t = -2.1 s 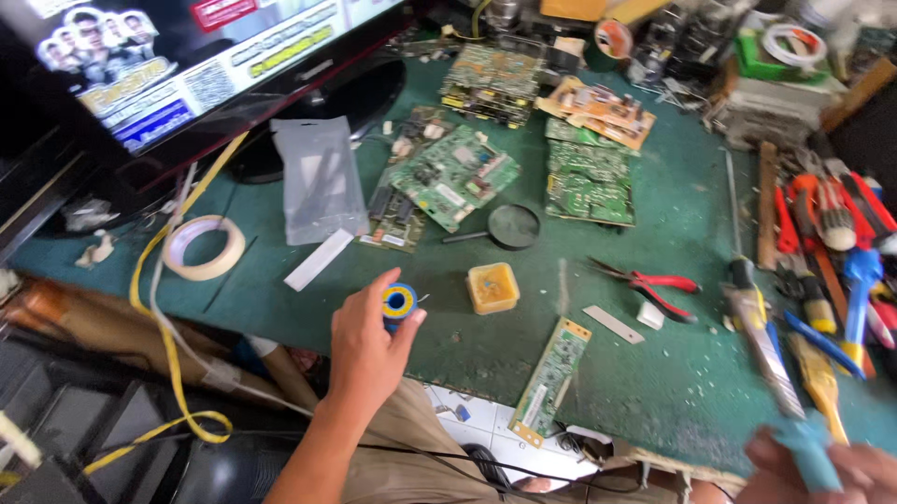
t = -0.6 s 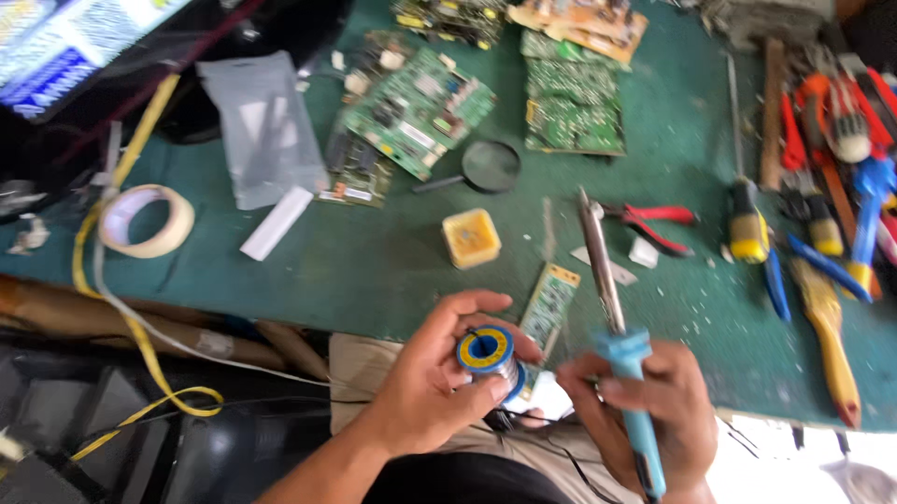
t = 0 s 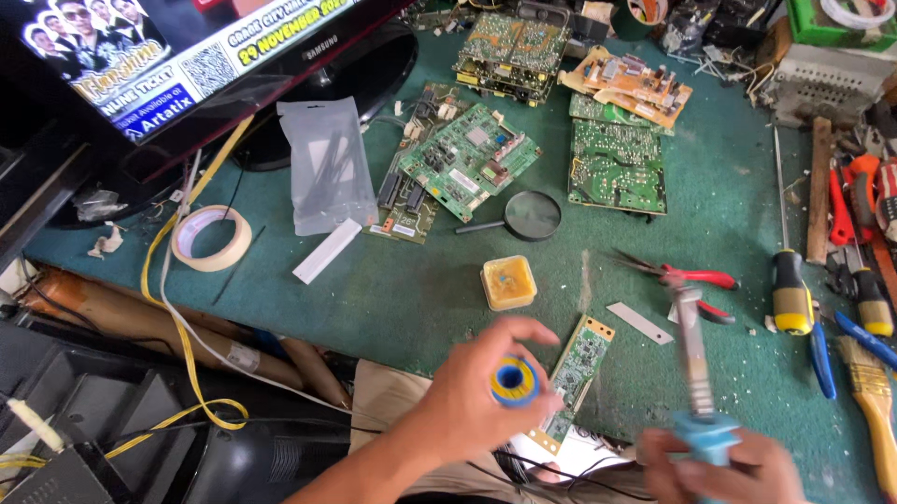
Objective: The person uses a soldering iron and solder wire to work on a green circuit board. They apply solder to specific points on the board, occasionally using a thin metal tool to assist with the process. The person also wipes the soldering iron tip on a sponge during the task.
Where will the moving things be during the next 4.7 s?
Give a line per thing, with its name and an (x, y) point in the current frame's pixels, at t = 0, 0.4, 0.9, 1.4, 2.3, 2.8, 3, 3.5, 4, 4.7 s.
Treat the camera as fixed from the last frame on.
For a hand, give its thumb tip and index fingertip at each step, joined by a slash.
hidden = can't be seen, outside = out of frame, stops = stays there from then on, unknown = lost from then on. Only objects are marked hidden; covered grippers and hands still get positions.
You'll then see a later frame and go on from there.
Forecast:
blue spool of solder wire: (514, 379) (520, 330) (557, 341) (553, 338) (556, 340) (558, 341) (558, 340) (560, 343) stops
soldering iron with light blue handle: (704, 427) (763, 469) (702, 480) (689, 482) (686, 478) (686, 475) (687, 478) (688, 480) stops
left hand: (555, 405)/(553, 346) (550, 344)/(532, 295) (573, 368)/(570, 318) (571, 367)/(566, 317) (573, 367)/(571, 318) (575, 367)/(574, 320) (576, 367)/(572, 319) (577, 368)/(576, 325) stops
right hand: (677, 473)/(653, 442) outside/(805, 496) outside/(731, 500) outside/(711, 497) outside/(711, 493) outside/(709, 490) outside/(710, 492) outside/(711, 493) stops

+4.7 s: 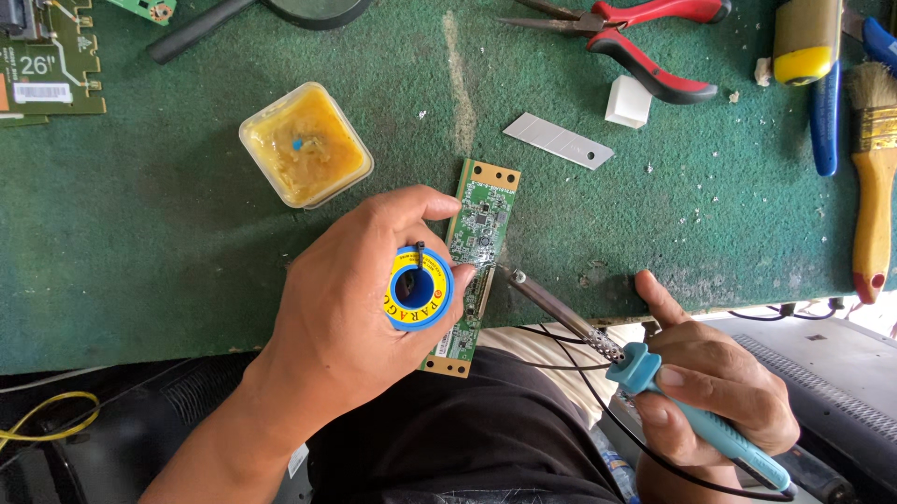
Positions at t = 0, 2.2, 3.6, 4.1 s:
blue spool of solder wire: (415, 288) (67, 245) (51, 307) (51, 307)
soldering iron with light blue handle: (635, 368) (880, 382) (789, 396) (777, 395)
left hand: (471, 273)/(447, 207) (169, 207)/outside (606, 282)/(764, 206) (618, 308)/(808, 284)
right hand: (654, 406)/(665, 384) outside (780, 440)/(831, 433) (741, 427)/(812, 445)

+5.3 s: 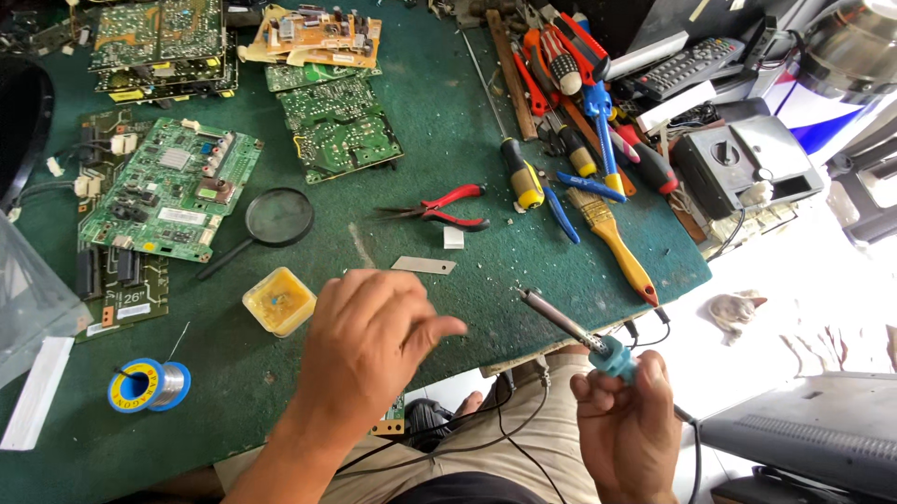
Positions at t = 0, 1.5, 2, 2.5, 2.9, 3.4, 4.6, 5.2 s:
soldering iron with light blue handle: (612, 357) (603, 351) (602, 361) (609, 366) (602, 362) (619, 360) (518, 321) (504, 294)
narrow green circuit board: (390, 414) (390, 414) (390, 414) (390, 414) (390, 414) (387, 358) (411, 349) (394, 337)
left hand: (462, 322)/(420, 321) (444, 350)/(407, 344) (451, 281)/(453, 241) (449, 314)/(496, 297) (407, 288)/(434, 238) (328, 336)/(418, 320) (410, 371)/(392, 319) (394, 357)/(365, 332)
right hand: (648, 365)/(641, 390) (625, 381)/(625, 366) (635, 382)/(633, 395) (639, 392)/(642, 386) (631, 392)/(633, 381) (646, 391)/(611, 372) (479, 369)/(505, 358) (455, 339)/(482, 326)

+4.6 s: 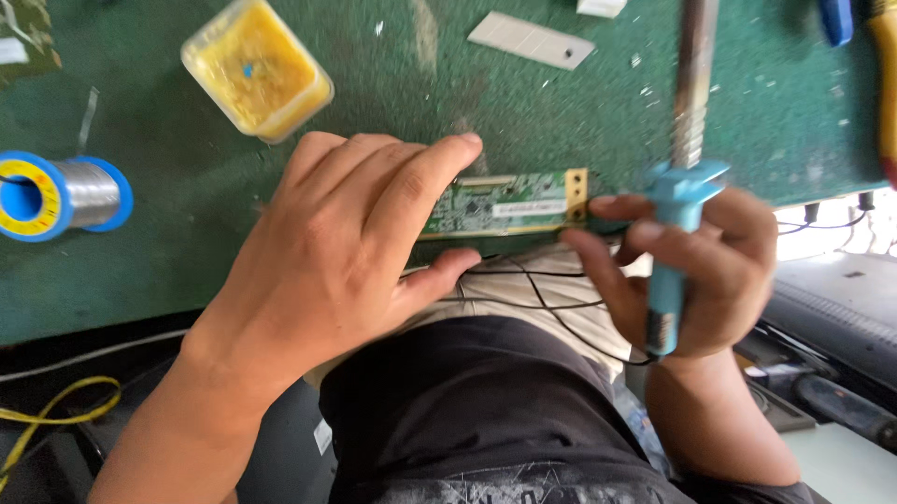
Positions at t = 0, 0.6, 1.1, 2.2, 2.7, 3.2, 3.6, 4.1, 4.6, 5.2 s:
soldering iron with light blue handle: (683, 186) (678, 130) (644, 143) (697, 257) (702, 259) (707, 256) (714, 286) (703, 305) (660, 298) (650, 266)
narrow green circuit board: (484, 204) (457, 178) (455, 177) (461, 180) (461, 191) (482, 202) (473, 214) (466, 211) (457, 182) (471, 192)
left hand: (476, 237)/(465, 151) (457, 218)/(411, 168) (420, 272)/(408, 243) (447, 208)/(409, 158) (434, 179)/(435, 159) (434, 193)/(449, 148) (412, 204)/(428, 168) (407, 202)/(429, 165) (389, 185)/(403, 153) (398, 206)/(413, 195)
right hand: (577, 245)/(640, 246) (552, 194)/(608, 180) (549, 235)/(628, 199) (714, 297)/(734, 265) (748, 293)/(762, 272) (718, 298)/(750, 273) (747, 325)/(741, 304) (714, 339)/(719, 359) (691, 330)/(713, 308) (679, 305)/(684, 268)

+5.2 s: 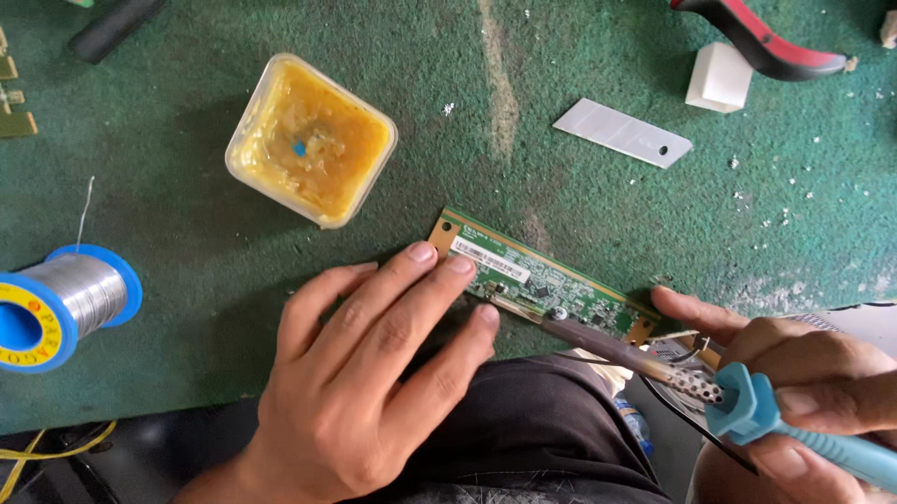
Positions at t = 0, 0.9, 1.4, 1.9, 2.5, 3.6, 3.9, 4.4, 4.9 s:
soldering iron with light blue handle: (743, 403) (732, 388) (724, 384) (723, 383) (724, 377) (728, 376) (727, 375) (726, 370) (727, 368)
right hand: (773, 454)/(790, 425) (760, 431)/(752, 397) (723, 428)/(748, 385) (746, 424)/(758, 385) (772, 413)/(758, 368) (778, 410)/(766, 368) (778, 411)/(765, 366) (775, 405)/(762, 361) (773, 400)/(765, 361)

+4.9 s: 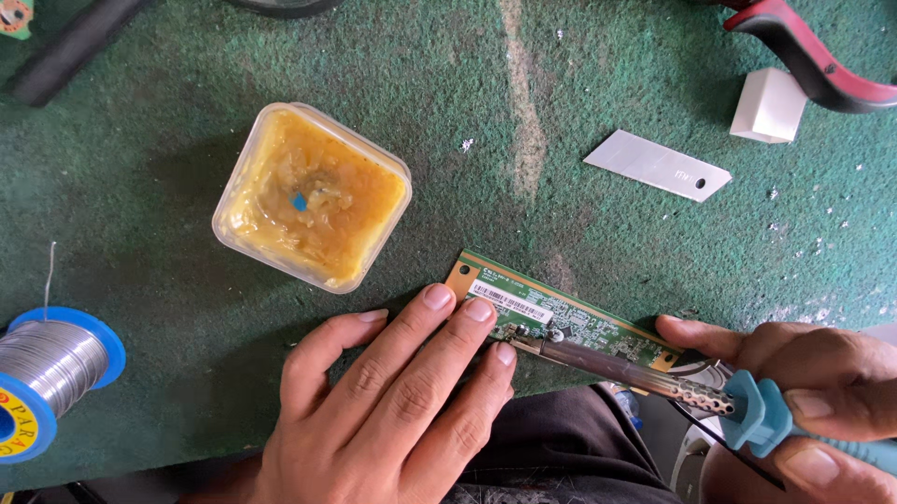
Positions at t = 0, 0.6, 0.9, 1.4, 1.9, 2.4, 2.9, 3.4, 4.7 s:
right hand: (803, 449)/(800, 413) (807, 450)/(790, 420) (801, 446)/(782, 426) (808, 450)/(784, 423) (803, 438)/(774, 429) (822, 448)/(799, 411) (806, 443)/(789, 434) (804, 439)/(774, 423) (803, 439)/(786, 434)

